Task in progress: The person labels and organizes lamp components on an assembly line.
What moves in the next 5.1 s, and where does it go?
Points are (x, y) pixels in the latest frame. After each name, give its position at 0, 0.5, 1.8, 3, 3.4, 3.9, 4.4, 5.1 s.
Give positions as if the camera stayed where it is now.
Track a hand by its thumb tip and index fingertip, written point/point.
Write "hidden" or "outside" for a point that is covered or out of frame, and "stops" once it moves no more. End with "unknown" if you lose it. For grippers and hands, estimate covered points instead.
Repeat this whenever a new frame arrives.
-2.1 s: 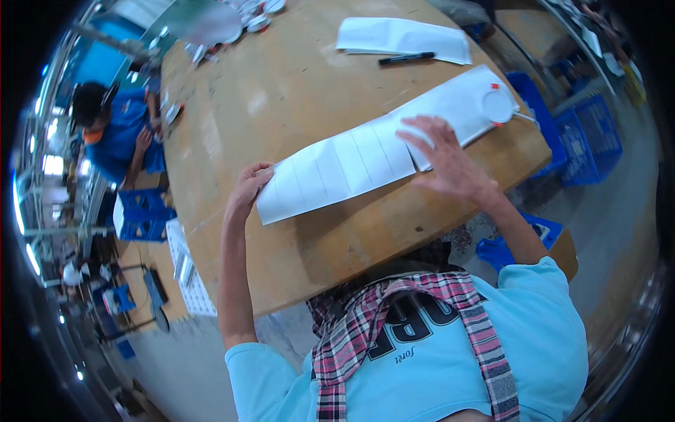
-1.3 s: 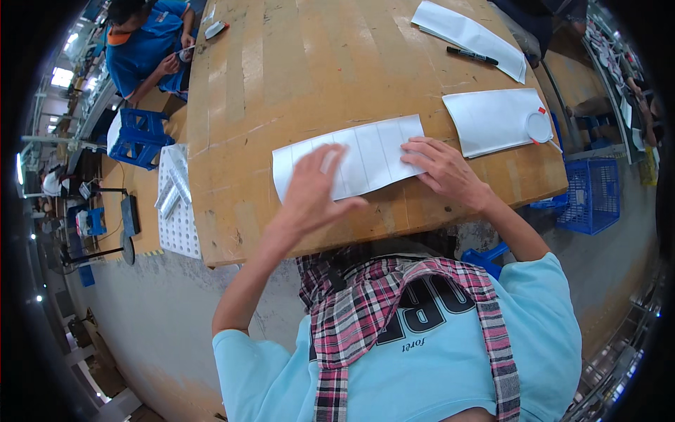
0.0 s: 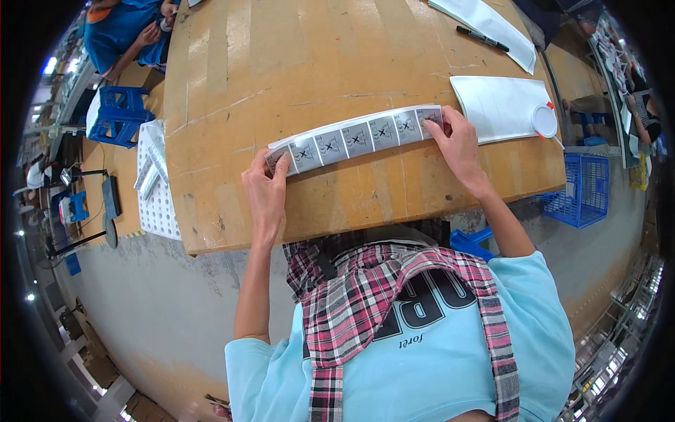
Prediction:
left hand: (285, 155)/(282, 155) (279, 159)/(272, 153) (281, 155)/(277, 155) (282, 154)/(278, 153) (282, 157)/(275, 148) (303, 163)/(346, 160) (298, 162)/(344, 158) (280, 187)/(303, 167)
right hand: (426, 123)/(434, 119) (430, 121)/(438, 106) (431, 123)/(428, 113) (432, 122)/(430, 115) (428, 122)/(428, 113) (426, 118)/(428, 111) (425, 116)/(428, 110) (411, 128)/(410, 105)

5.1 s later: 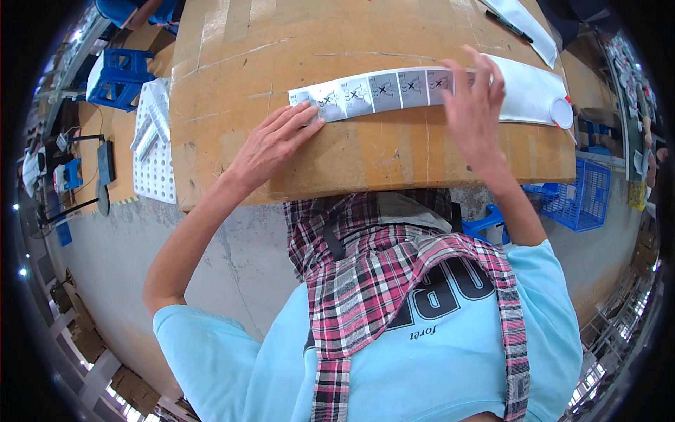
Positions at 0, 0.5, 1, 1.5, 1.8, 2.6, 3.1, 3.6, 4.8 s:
silver label sheet: (384, 91) (388, 90) (384, 93) (386, 86) (373, 89) (353, 99) (361, 94) (355, 97) (365, 95)
left hand: (295, 138)/(323, 119) (295, 139)/(323, 118) (286, 143)/(322, 121) (278, 141)/(312, 120) (283, 139)/(313, 126) (258, 155)/(276, 136) (209, 89)/(207, 59) (384, 105)/(359, 54) (307, 132)/(279, 84)
right hand: (442, 94)/(445, 70) (358, 158)/(346, 118) (417, 143)/(407, 109) (476, 128)/(477, 108) (444, 84)/(459, 53) (388, 97)/(399, 53) (400, 92)/(415, 45) (392, 96)/(408, 44) (334, 118)/(327, 64)

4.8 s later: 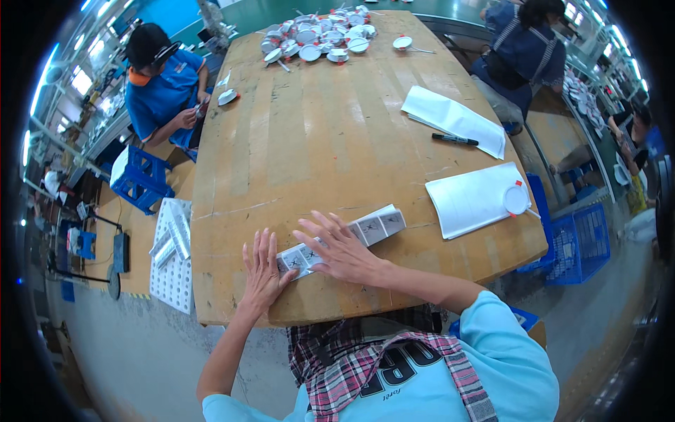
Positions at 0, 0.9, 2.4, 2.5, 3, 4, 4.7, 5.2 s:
silver label sheet: (337, 243) (322, 242) (257, 216) (258, 215) hidden hidden hidden hidden
bunch of white downlights: hidden hidden hidden hidden hidden (272, 244) (275, 258) (281, 245)
left hand: (298, 274)/(273, 236) (328, 266)/(320, 245) (259, 286)/(259, 286) (265, 285)/(263, 285) (269, 279)/(269, 278) (269, 248)/(272, 248) (283, 264)/(275, 266) (283, 256)/(285, 258)
right hand: (315, 264)/(304, 225) (356, 226)/(353, 187) (250, 214)/(250, 194) (251, 213)/(253, 191) (252, 213)/(255, 190) (252, 213)/(255, 190) (259, 210)/(264, 186) (257, 210)/(262, 186)

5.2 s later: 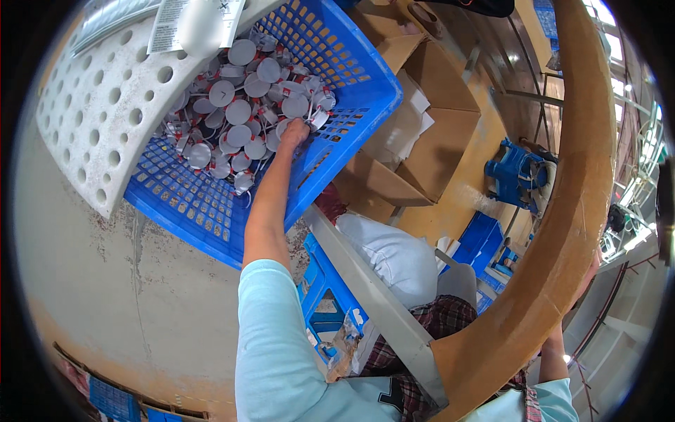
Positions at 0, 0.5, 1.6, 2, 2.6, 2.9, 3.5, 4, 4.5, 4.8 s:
silver label sheet: hidden hidden hidden (554, 271) (550, 259) (516, 276) (500, 284) (534, 299) (531, 297) (533, 330)
bunch of white downlights: (308, 108) (314, 102) (309, 84) (286, 102) (226, 119) hidden (558, 248) (564, 250) stops
left hand: (305, 129)/(301, 129) (331, 104)/(320, 120) (315, 90)/(307, 91) (311, 105)/(302, 115) (178, 138)/(181, 144) (557, 284)/(567, 259) (561, 262)/(573, 255) (552, 311)/(567, 296) (530, 320)/(525, 313) (518, 346)/(510, 333)
right hand: (574, 263)/(586, 237) (572, 265)/(585, 235) (572, 261)/(582, 231) (555, 260)/(573, 233) (545, 248)/(569, 232) (510, 284)/(532, 270) (499, 312)/(512, 296) (559, 289)/(564, 282) (560, 307)/(565, 296) (566, 304)/(562, 291)

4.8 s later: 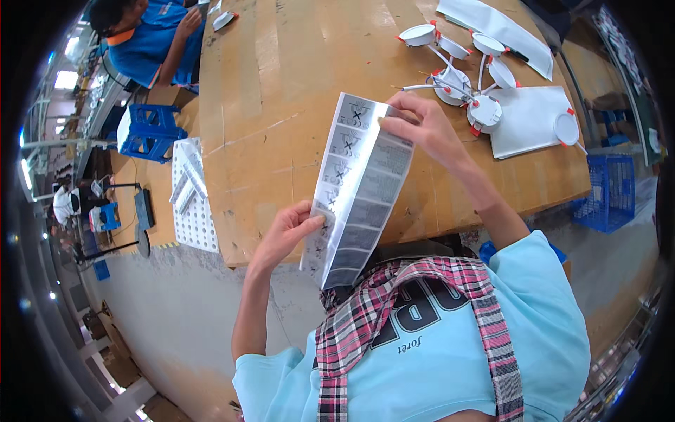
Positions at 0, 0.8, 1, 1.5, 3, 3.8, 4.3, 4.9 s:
silver label sheet: (356, 190) (378, 186) (380, 194) (372, 180) (391, 181) (392, 188) (383, 184) (386, 168)
white downlight with red clips: (451, 87) (451, 87) (451, 87) (451, 87) (307, 97) (289, 123) stops
single silver label sticker: hidden hidden hidden (357, 116) (383, 110) (379, 115) (365, 117) (367, 109)
left hand: (322, 216)/(330, 209) (335, 132)/(335, 127) (345, 134)/(346, 127) (333, 129)/(333, 123) (352, 118)/(357, 117) (349, 127)/(355, 129) (336, 131)/(340, 134) (330, 106)/(337, 107)
right hand: (387, 122)/(385, 116) (345, 110)/(341, 100) (345, 118)/(338, 106) (469, 103)/(467, 87) (308, 66)/(312, 70) (331, 168)/(320, 160) (396, 93)/(392, 81) (350, 104)/(353, 101)

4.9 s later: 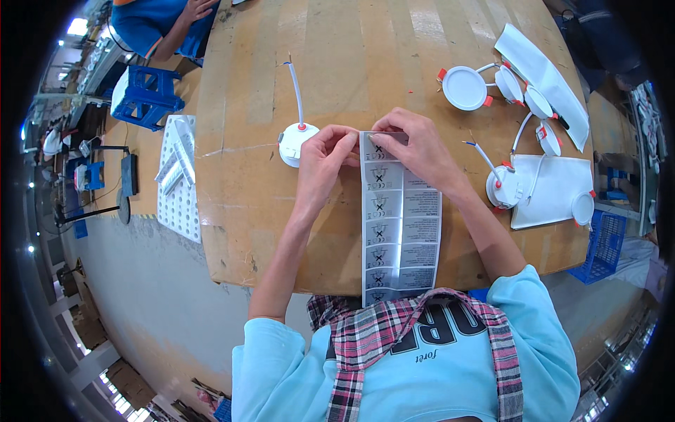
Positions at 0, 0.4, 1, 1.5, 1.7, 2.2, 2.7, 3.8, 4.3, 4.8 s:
silver label sheet: (401, 218) (400, 212) (401, 209) (399, 214) (400, 213) (400, 213) (400, 212) (402, 211) (407, 209) (415, 207)
single silver label sticker: (394, 147) (397, 145) (406, 141) (405, 143) (407, 142) (410, 142) (409, 141) (400, 142) (409, 142) (485, 105)
left hand: (353, 135)/(360, 135) (360, 133)/(364, 139) (368, 137)/(369, 141) (377, 151)/(374, 148) (374, 150)/(370, 149) (373, 148)/(372, 153) (372, 148)/(371, 152) (360, 131)/(363, 133) (373, 129)/(378, 133) (380, 138)/(374, 136)
right hand: (376, 138)/(379, 133) (378, 138)/(379, 136) (387, 144)/(388, 147) (396, 156)/(397, 158) (396, 152)/(393, 155) (390, 158)/(388, 156) (390, 159)/(388, 156) (399, 136)/(397, 131) (398, 136)/(395, 126) (500, 64)/(494, 51)

